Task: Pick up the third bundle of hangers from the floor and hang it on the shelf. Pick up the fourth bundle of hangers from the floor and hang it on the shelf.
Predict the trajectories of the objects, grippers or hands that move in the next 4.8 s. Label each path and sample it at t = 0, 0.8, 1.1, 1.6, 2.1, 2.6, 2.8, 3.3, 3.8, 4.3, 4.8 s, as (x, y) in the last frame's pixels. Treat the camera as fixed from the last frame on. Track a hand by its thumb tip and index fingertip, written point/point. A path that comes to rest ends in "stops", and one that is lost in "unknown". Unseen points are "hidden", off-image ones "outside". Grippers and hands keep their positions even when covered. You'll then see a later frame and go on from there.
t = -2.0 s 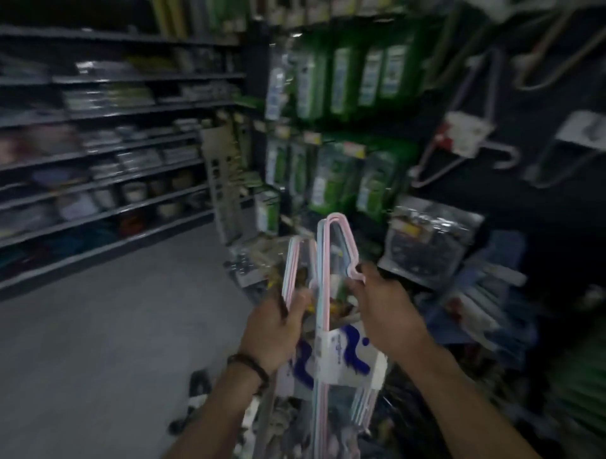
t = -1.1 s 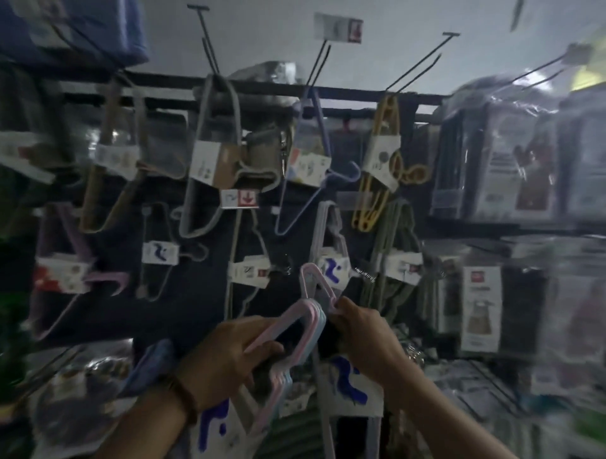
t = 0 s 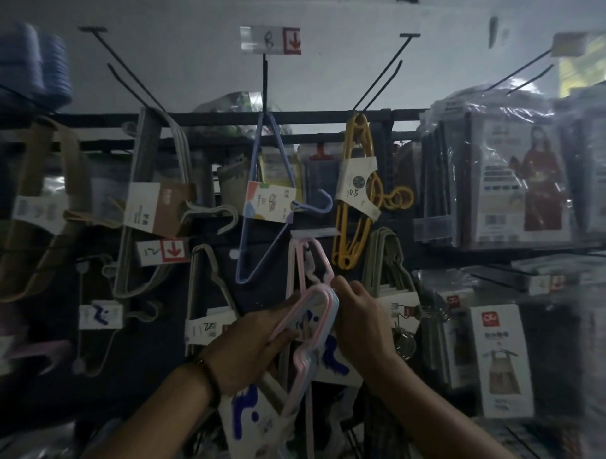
pastel pink and blue hanger bundle with blue-logo label: (327, 352) (303, 329) (304, 331) hidden hidden hidden hidden hidden hidden hidden hidden
pastel pink and blue hanger bundle with blue-logo label: (258, 409) (253, 413) (270, 407) (315, 371) (316, 352) (311, 343) (309, 340) (301, 339) hidden hidden hidden
left hand: (297, 329)/(311, 298) (265, 325)/(273, 310) (269, 318)/(276, 327) (289, 320)/(275, 287) (301, 357)/(300, 305) (299, 351)/(301, 296) (305, 356)/(305, 298) (272, 408)/(273, 372) unknown
right hand: (332, 309)/(332, 293) (313, 287)/(314, 291) (299, 288)/(305, 290) (319, 312)/(312, 290) (327, 303)/(326, 259) (327, 306)/(325, 257) (331, 305)/(326, 262) (317, 363)/(319, 329) outside unknown

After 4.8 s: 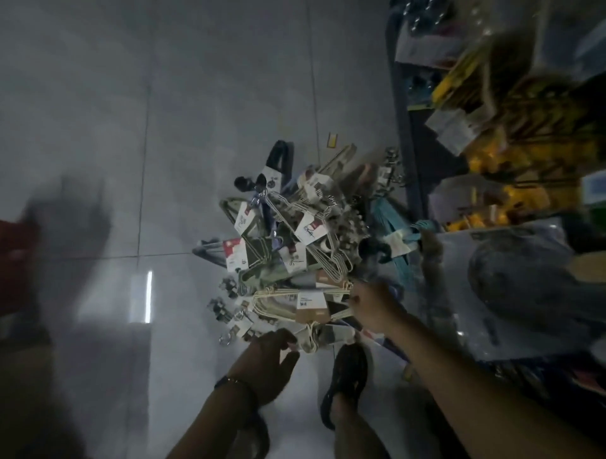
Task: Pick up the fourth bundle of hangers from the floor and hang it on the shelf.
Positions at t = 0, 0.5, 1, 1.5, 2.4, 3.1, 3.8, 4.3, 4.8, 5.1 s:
beige metal-hook hanger bundle with white label: (310, 230) (305, 232) (302, 238) (294, 278) (286, 291) (281, 288) (251, 306) (241, 326) (235, 351) (227, 356)
beige metal-hook hanger bundle with white label: (320, 185) (320, 185) (320, 185) (320, 185) (320, 185) (318, 249) (320, 279) (308, 294) (307, 312) (303, 312)
left hand: (296, 352)/(297, 342) (311, 318)/(310, 305) (305, 299)/(305, 298) (294, 274)/(297, 272) (321, 282)/(308, 273) (300, 285)/(302, 276) (268, 288)/(268, 285) (265, 299)/(264, 293) (263, 315)/(262, 310) (255, 318)/(252, 319)
right hand: (351, 299)/(353, 303) (317, 237)/(326, 229) (315, 228)/(317, 232) (311, 266)/(313, 280) (315, 267)/(320, 270) (325, 271)/(330, 264) (295, 286)/(304, 286) (283, 304)/(282, 291) (278, 314)/(273, 317) (273, 312)/(276, 310)

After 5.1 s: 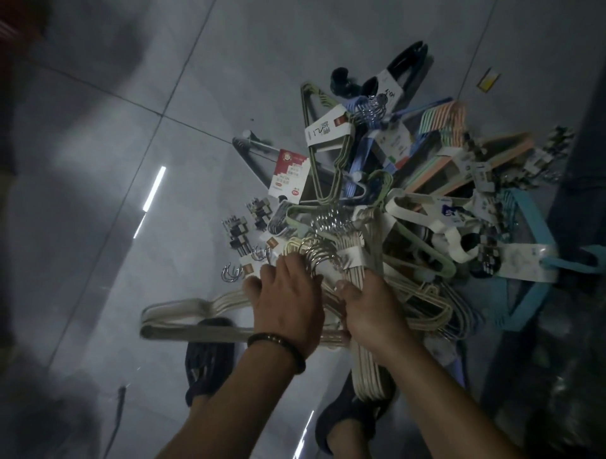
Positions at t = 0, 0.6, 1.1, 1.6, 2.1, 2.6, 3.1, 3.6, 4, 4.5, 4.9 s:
beige metal-hook hanger bundle with white label: (248, 317) (299, 307) (258, 304) (258, 304) (258, 303) (237, 310) hidden hidden hidden hidden hidden
beige metal-hook hanger bundle with white label: (364, 293) (361, 306) (340, 315) (279, 317) (278, 319) (278, 333) hidden hidden hidden hidden hidden
left hand: (312, 274)/(307, 272) (321, 283)/(313, 268) (272, 311)/(286, 320) (271, 329)/(265, 310) (279, 324)/(270, 305) (275, 334)/(265, 309) unknown
right hand: (342, 277)/(343, 277) (344, 297)/(346, 308) (344, 340)/(346, 317) (303, 339)/(305, 348) (296, 322)/(302, 324) (303, 317)/(299, 334) unknown

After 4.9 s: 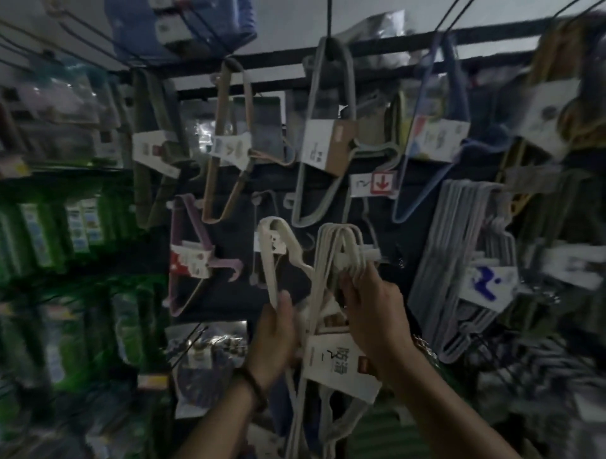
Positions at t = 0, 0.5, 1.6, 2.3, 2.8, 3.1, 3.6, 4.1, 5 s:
beige metal-hook hanger bundle with white label: (292, 331) (285, 286) (309, 312) (327, 308) (358, 302) (363, 296) (365, 283) (374, 272) (362, 268)
beige metal-hook hanger bundle with white label: (339, 360) (395, 326) (373, 281) (360, 258) (355, 253) (355, 253) (355, 253) hidden hidden
left hand: (290, 291)/(311, 305) (273, 244)/(280, 237) (337, 263)/(346, 261) (324, 258)/(330, 260) (353, 254)/(352, 245) (350, 266)/(348, 237) (352, 259)/(349, 225) (351, 256)/(349, 220) (294, 368)/(298, 365)
right hand: (345, 273)/(350, 276) (386, 245)/(388, 247) (373, 212)/(381, 205) (372, 222)/(373, 231) (375, 268)/(373, 250) (377, 258)/(380, 242) (384, 248)/(386, 237) (383, 226)/(386, 226) (327, 339)/(323, 335)

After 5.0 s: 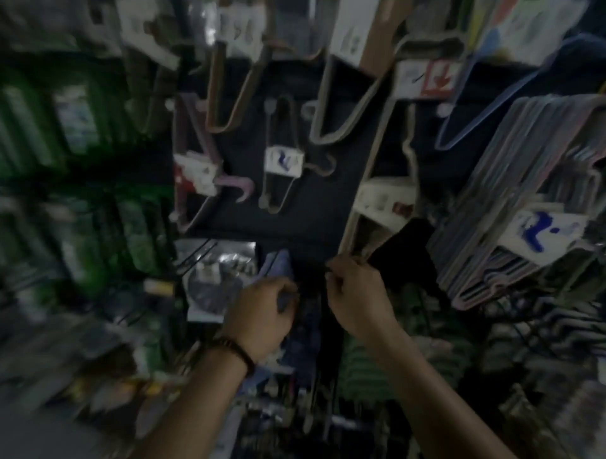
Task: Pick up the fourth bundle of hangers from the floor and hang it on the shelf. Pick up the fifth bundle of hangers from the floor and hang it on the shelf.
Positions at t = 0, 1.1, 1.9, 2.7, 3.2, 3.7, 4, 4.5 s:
left hand: (293, 299)/(298, 296) outside outside outside outside outside outside outside
right hand: (333, 274)/(330, 270) outside outside outside outside outside outside outside

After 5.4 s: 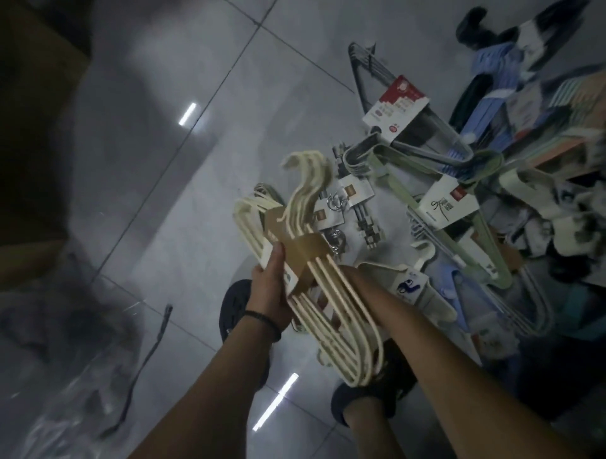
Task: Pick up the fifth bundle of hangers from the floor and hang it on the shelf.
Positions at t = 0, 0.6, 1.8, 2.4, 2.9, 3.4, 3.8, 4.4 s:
olive green hanger bundle with white label: (279, 251) (285, 266) (285, 268) (447, 315) hidden hidden hidden hidden
cream plastic hanger bundle with brown and white label: (303, 270) (272, 224) (289, 260) (453, 372) hidden hidden hidden hidden
left hand: (289, 242)/(289, 259) (241, 224)/(279, 265) (284, 245)/(289, 248) (494, 292)/(433, 221) unknown
right hand: (329, 269)/(315, 281) (339, 231)/(347, 196) (286, 233)/(311, 229) (502, 183)/(496, 187) unknown

